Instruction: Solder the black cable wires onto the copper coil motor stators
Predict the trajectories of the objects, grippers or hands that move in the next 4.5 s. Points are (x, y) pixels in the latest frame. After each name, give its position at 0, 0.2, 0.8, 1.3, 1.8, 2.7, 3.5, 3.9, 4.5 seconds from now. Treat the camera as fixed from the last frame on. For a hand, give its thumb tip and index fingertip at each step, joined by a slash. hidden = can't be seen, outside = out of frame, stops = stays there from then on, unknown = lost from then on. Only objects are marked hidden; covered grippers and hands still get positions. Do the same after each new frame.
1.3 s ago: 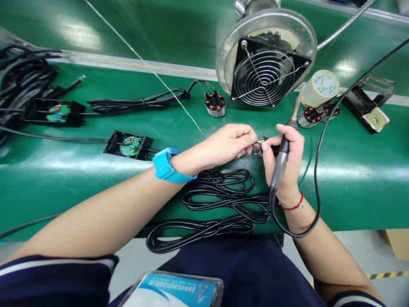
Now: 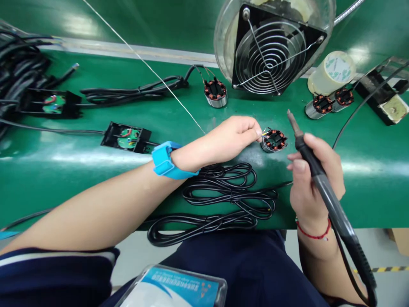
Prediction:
soldering iron: (323, 185) (317, 205) (311, 202) (308, 189) (291, 154) (287, 148) (292, 149) (292, 151) (291, 145)
copper coil motor stator: (274, 141) (274, 141) (274, 141) (274, 141) (271, 142) (265, 143) (269, 148) stops
thin silver solder wire: (153, 72) (161, 78) (166, 85) (164, 81) (148, 63) (133, 54) (132, 50) (133, 49) (129, 47)
right hand: (291, 163)/(303, 137) (287, 183)/(298, 167) (283, 180)/(289, 166) (283, 172)/(298, 153) (275, 148)/(277, 131) (268, 146)/(271, 124) (270, 146)/(282, 121) (272, 145)/(275, 122) (272, 141)/(273, 122)

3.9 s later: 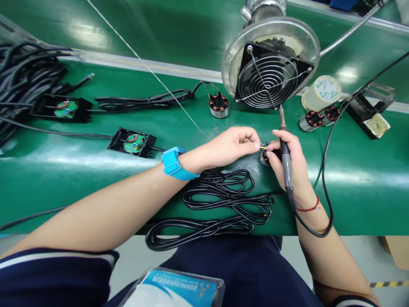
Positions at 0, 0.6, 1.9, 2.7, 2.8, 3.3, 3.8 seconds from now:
soldering iron: (286, 159) (285, 154) (291, 153) (283, 162) (281, 159) (288, 159) (307, 159)
copper coil motor stator: (266, 157) (265, 156) (268, 160) (267, 166) (266, 165) (267, 170) (236, 127)
black cable with circuit box: (215, 180) (215, 180) (215, 180) (214, 180) (214, 180) (214, 180) (194, 152)
thin silver solder wire: (152, 72) (149, 69) (155, 73) (152, 73) (152, 72) (157, 72) outside
left hand: (260, 147)/(257, 150) (258, 145)/(255, 149) (259, 147)/(254, 151) (260, 148)/(255, 152) (261, 149)/(256, 152) (259, 150)/(254, 153) (216, 110)/(216, 116)
right hand: (268, 154)/(271, 134) (268, 151)/(269, 134) (270, 150)/(275, 129) (264, 152)/(261, 136) (265, 149)/(263, 132) (263, 152)/(270, 131) (288, 148)/(296, 129)

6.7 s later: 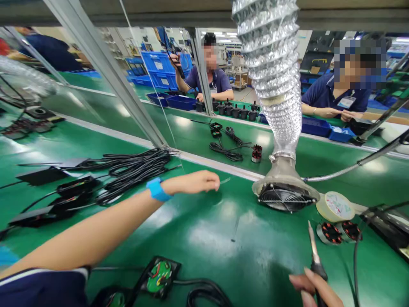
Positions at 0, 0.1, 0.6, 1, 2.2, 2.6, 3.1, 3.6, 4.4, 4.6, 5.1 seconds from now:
soldering iron: hidden (320, 301) (294, 289) (291, 291) outside (250, 269) (363, 301) (338, 252) (297, 283) (291, 274) (296, 279)
copper coil motor stator: (328, 233) (328, 233) (328, 233) (328, 233) (328, 233) (328, 233) (328, 233) (324, 236) (278, 267) stops
black cable with circuit box: (201, 292) (201, 292) (201, 292) (201, 292) (203, 288) (216, 244) (212, 238) (203, 244) (214, 276) stops
black cable with circuit box: outside outside outside outside outside (203, 270) outside stops
thin silver solder wire: (153, 85) (160, 106) (209, 162) (147, 179) (64, 189) (148, 163) (216, 161) (196, 168) (197, 176) (195, 178) (202, 182)
left hand: (220, 184)/(216, 191) (225, 219)/(218, 225) (273, 275)/(264, 281) (204, 276)/(196, 284) (103, 288)/(107, 284) (145, 216)/(151, 216) (235, 271)/(239, 258) (230, 268)/(225, 269) (261, 247)/(258, 250) (267, 249)/(263, 247) (265, 257)/(256, 259)

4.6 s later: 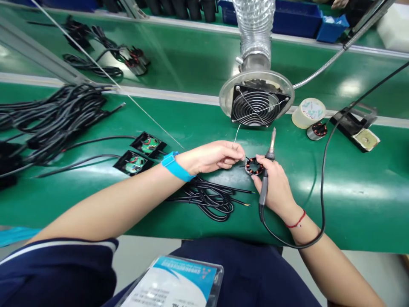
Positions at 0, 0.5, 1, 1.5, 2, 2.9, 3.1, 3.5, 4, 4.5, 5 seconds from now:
soldering iron: (267, 171) (270, 172) (271, 172) (269, 172) (269, 172) (268, 172) (270, 173) (290, 178) (280, 183) (285, 187) (282, 187)
black cable with circuit box: (201, 183) (201, 183) (201, 183) (201, 183) (201, 183) (201, 183) (201, 183) (184, 169) stops
thin silver solder wire: (125, 90) (141, 96) (146, 101) (148, 99) (202, 79) (146, 101) (151, 100) (177, 89) (147, 89) (149, 89) (170, 83)
left hand: (245, 158)/(242, 158) (243, 163)/(237, 168) (251, 173)/(242, 177) (251, 157)/(246, 163) (246, 150)/(246, 152) (253, 152)/(250, 153) (255, 156)/(251, 160) (243, 179)/(241, 182) (242, 175)/(237, 177) (245, 170)/(234, 186) (252, 180)/(241, 195)
right hand: (255, 175)/(253, 161) (254, 174)/(257, 159) (256, 171)/(260, 158) (255, 172)/(257, 159) (254, 172)/(257, 157) (256, 172)/(257, 159) (257, 174)/(258, 160) (270, 175)/(278, 156) (254, 175)/(267, 154) stops

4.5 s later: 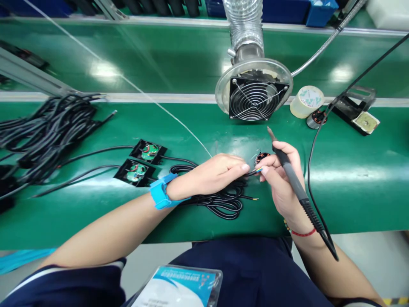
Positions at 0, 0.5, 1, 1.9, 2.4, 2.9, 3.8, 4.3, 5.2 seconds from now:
soldering iron: (293, 177) (289, 177) (283, 171) (303, 194) (301, 193) (302, 195) (272, 159) (279, 157) (275, 162)
thin silver solder wire: (141, 91) (162, 82) (111, 104) (159, 111) (163, 112) (164, 113) (159, 110) (154, 109) (159, 109)
left hand: (250, 166)/(241, 183) (258, 174)/(249, 191) (260, 169)/(252, 169) (250, 154)/(248, 157) (249, 152)/(249, 156) (250, 152)/(248, 156) (252, 151)/(250, 155) (253, 151)/(250, 152) (249, 151)/(247, 151)
right hand: (261, 168)/(274, 147) (260, 171)/(273, 148) (261, 165)/(273, 146) (277, 183)/(279, 171) (275, 184)/(277, 171) (275, 185)/(278, 172) (261, 156)/(258, 139) (264, 155)/(271, 135) (259, 157)/(261, 138)

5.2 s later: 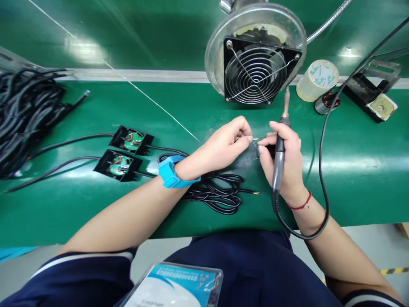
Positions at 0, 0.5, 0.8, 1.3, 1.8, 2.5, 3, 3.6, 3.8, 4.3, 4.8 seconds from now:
soldering iron: (280, 153) (307, 205) (301, 205) (302, 205) (303, 206) (304, 206) (300, 209) (288, 202) (304, 217) (279, 159) (279, 159)
thin silver solder wire: (131, 84) (142, 88) (147, 92) (148, 94) (147, 93) (148, 93) (147, 92) (143, 90) (137, 86) (123, 77) (145, 78)
left hand: (249, 140)/(247, 140) (249, 147)/(247, 148) (248, 146)/(247, 148) (248, 144)/(247, 147) (247, 144)/(247, 146) (247, 144)/(249, 146) (247, 145)/(249, 147) (249, 145)/(249, 146) (249, 144)/(248, 145) (251, 144)/(252, 145) (255, 145)/(257, 148)
right hand: (260, 146)/(265, 125) (280, 188)/(287, 172) (274, 188)/(277, 175) (276, 188)/(280, 174) (277, 189)/(281, 174) (279, 189)/(284, 174) (270, 190)/(267, 187) (262, 182)/(260, 176) (278, 201)/(278, 189) (264, 152)/(266, 128) (262, 151)/(267, 130)

